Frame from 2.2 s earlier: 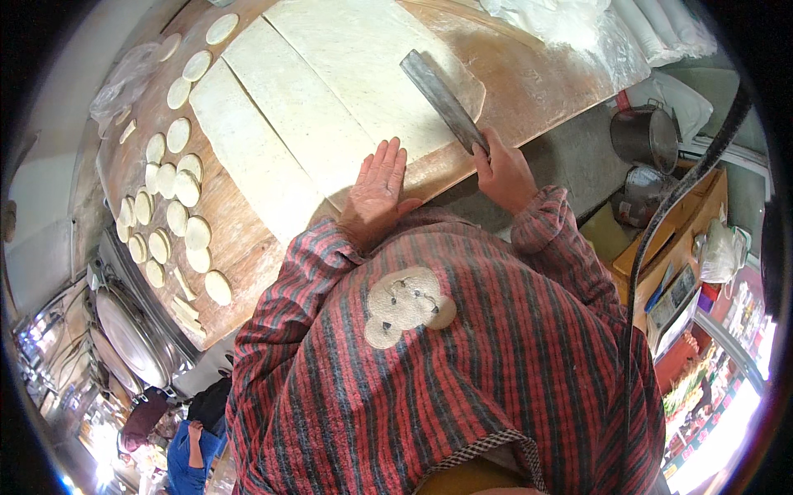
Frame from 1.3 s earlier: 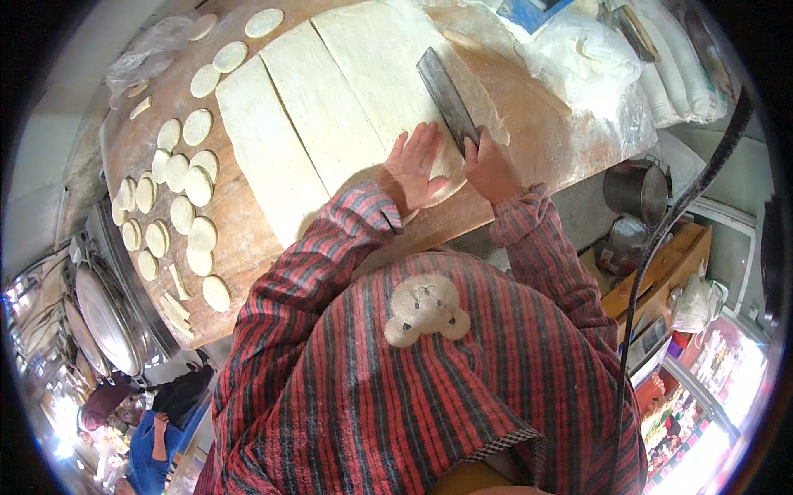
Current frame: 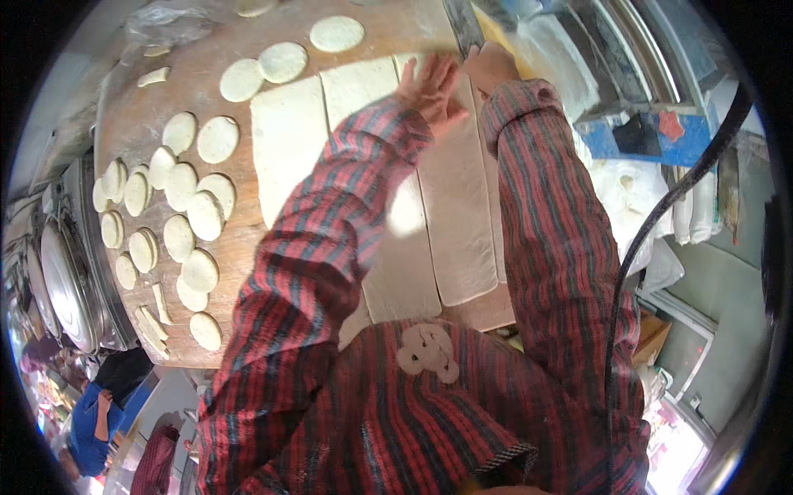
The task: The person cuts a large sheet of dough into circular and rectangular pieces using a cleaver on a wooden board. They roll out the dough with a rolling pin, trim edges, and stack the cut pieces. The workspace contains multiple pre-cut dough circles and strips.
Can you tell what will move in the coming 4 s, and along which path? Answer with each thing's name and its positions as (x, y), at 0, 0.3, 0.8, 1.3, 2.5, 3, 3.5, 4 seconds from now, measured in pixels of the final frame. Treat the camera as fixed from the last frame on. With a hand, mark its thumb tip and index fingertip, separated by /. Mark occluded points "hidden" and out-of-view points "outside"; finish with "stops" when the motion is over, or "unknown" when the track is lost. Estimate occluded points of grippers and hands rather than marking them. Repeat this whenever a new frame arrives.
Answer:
steel cleaver: (463, 25) (568, 109) (583, 202) hidden hidden hidden hidden (581, 194)
long dough strip: (289, 148) (289, 148) (307, 189) (312, 181) (277, 236) (277, 236) (269, 234) (274, 240)
long dough strip: (387, 198) (387, 198) (387, 198) (387, 198) (377, 211) (456, 183) (458, 177) (458, 177)
left hand: (465, 111)/(455, 65) (397, 232)/(382, 183) (329, 302)/(309, 294) (324, 288)/(318, 271) (370, 308)/(371, 290) (434, 291)/(437, 283) (268, 326)/(245, 334) (249, 332)/(250, 320)
right hand: (462, 63)/(478, 70) (562, 155)/(570, 146) (574, 228)/(597, 216) (497, 201)/(505, 170) (343, 88)/(344, 76) (442, 47)/(447, 29) (297, 115)/(307, 96) (332, 123)/(336, 97)

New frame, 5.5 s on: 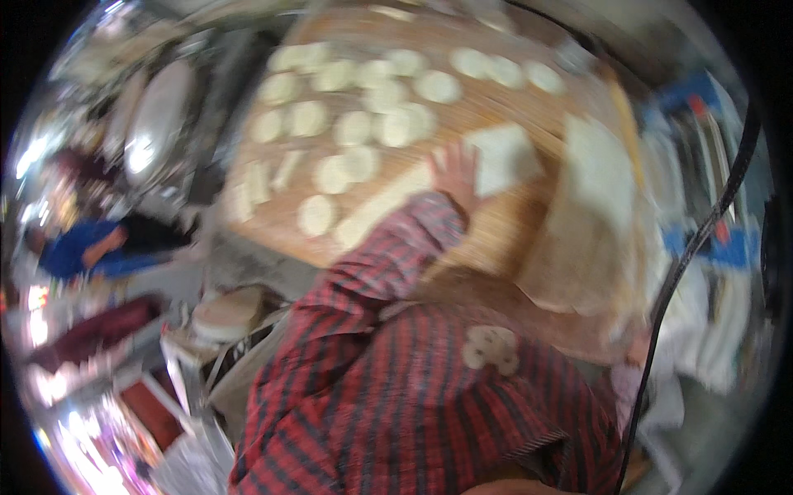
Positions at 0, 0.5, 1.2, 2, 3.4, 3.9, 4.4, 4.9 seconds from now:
steel cleaver: hidden (553, 140) (536, 139) (526, 149) (500, 144) (489, 147) (482, 156) (473, 157)
long dough strip: (421, 186) (459, 166) (470, 197) (465, 204) (450, 211) (454, 207) stops
left hand: (494, 199)/(473, 149) (518, 186)/(514, 134) (507, 170)/(514, 147) (501, 162)/(509, 149) (473, 169)/(477, 158) (466, 173)/(469, 164) (459, 183)/(463, 171) (443, 193)/(454, 182)
right hand: (645, 317)/(649, 316) (572, 179)/(575, 184) (558, 174)/(564, 181) (543, 179)/(552, 186) (517, 179)/(525, 178) (506, 184)/(519, 185) (500, 189)/(511, 194) (488, 191)/(503, 202)

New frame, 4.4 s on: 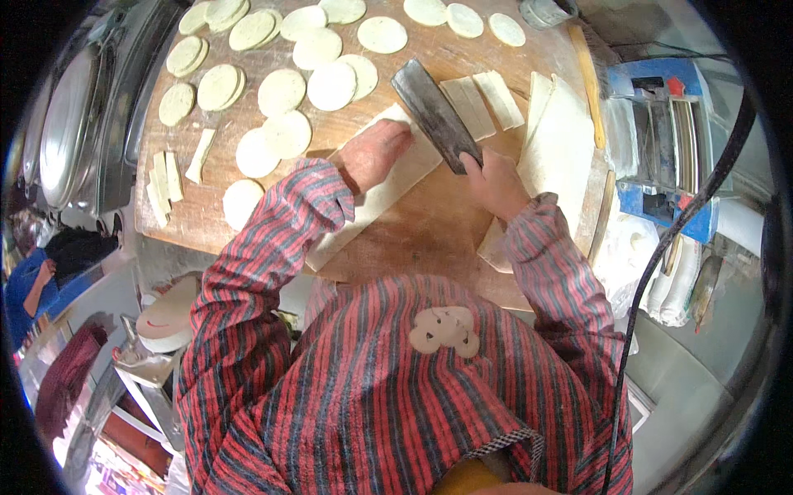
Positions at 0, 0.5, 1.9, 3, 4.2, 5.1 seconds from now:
steel cleaver: (435, 114) (426, 114) (377, 133) (358, 152) (339, 178) (324, 220)
long dough strip: (403, 171) (399, 170) (407, 146) (398, 157) (378, 167) (367, 180)
left hand: (410, 146)/(412, 131) (390, 157)/(402, 144) (360, 183)/(373, 168) (342, 200)/(351, 186) (317, 230)/(327, 212) (309, 253)/(317, 237)
right hand: (458, 152)/(469, 155) (445, 155)/(460, 165) (402, 178)/(420, 180) (382, 197)/(400, 201) (361, 224)/(378, 222) (353, 262)/(367, 250)

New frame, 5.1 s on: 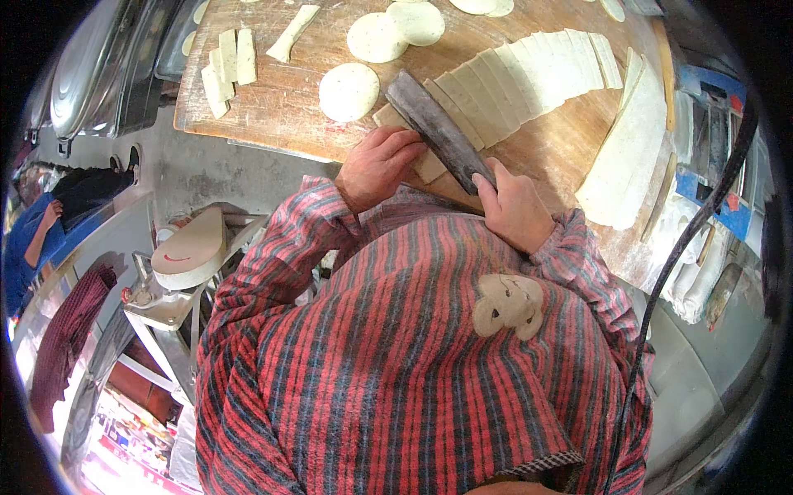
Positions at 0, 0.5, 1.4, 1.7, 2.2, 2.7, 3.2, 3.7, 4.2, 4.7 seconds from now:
steel cleaver: (436, 129) (470, 108) (655, 210) stops
long dough strip: (489, 97) (500, 84) (503, 80) (499, 89) (505, 87) (511, 89) (513, 88) (503, 89) (506, 93) (485, 96)
left hand: (404, 166)/(421, 147) (406, 176)/(408, 119) (482, 90)/(473, 39) (523, 73)/(524, 39) (559, 58)/(558, 34) (590, 50)/(588, 27) (612, 57)/(609, 38) (612, 65)/(616, 48) (584, 62)/(593, 48) (502, 85)/(508, 49)
right hand: (477, 176)/(484, 168) (501, 178)/(506, 174) (601, 180)/(607, 177) (558, 109)/(567, 111) (585, 106)/(589, 109) (620, 107)/(616, 106) (619, 99)/(628, 104) (618, 86)/(637, 96) (580, 101)/(590, 103) (523, 122)/(545, 118)

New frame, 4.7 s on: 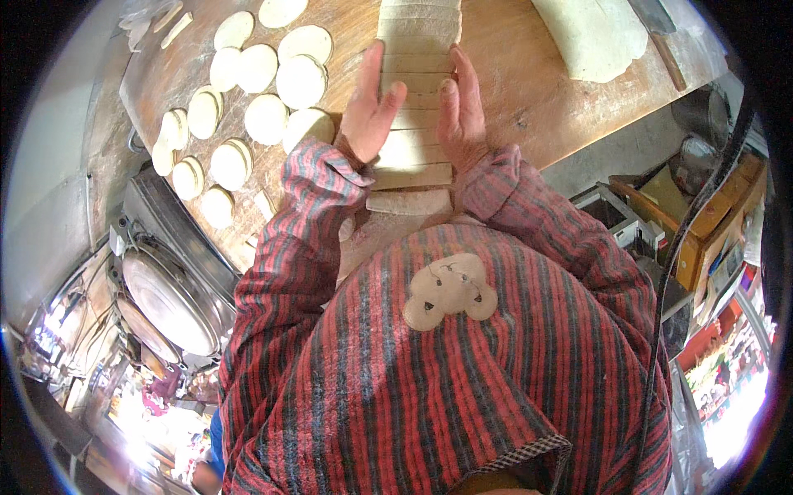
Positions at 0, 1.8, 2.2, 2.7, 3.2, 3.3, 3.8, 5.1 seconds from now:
long dough strip: (415, 93) (403, 61) (403, 61) (403, 61) (413, 58) (408, 58) (399, 33) (413, 54)
left hand: (399, 94)/(370, 54) (386, 214)/(382, 208) (406, 212)/(410, 206) (392, 207)/(389, 194) (386, 180)/(385, 161) (374, 174)/(377, 148) (371, 120)/(391, 127) (372, 116)/(381, 94)
right hand: (451, 91)/(463, 59) outside outside outside/(543, 4) unknown

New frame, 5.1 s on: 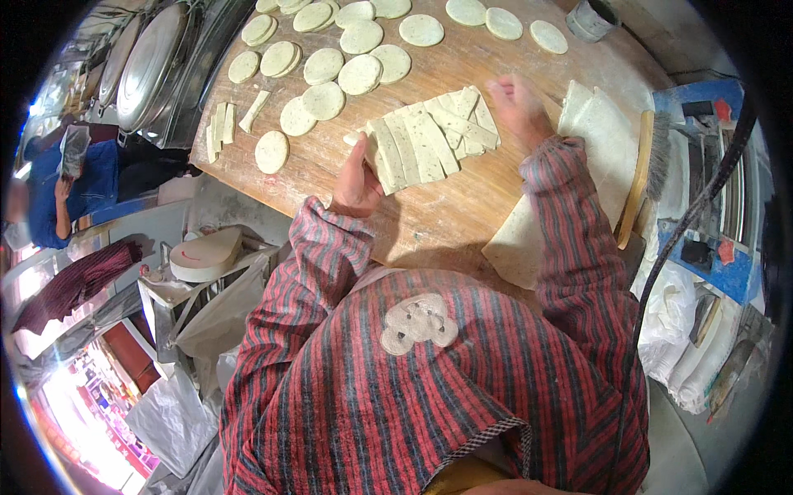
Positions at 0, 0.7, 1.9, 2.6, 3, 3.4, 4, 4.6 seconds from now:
long dough strip: (431, 139) (438, 144) (471, 176) (460, 184) (365, 143) (203, 78) (244, 32) (225, 31)
left hand: (363, 137)/(387, 134) (421, 154)/(423, 139) (451, 161)/(460, 155) (438, 170)/(447, 161) (327, 127)/(348, 113) (190, 87)/(204, 78) (236, 43)/(243, 41) (214, 142)/(220, 120)
right hand: (483, 94)/(491, 95) (459, 129)/(459, 123) (492, 189)/(492, 176) (482, 199)/(484, 186) (372, 166)/(384, 146) (210, 71)/(219, 59) (236, 31)/(250, 28) (265, 130)/(283, 121)

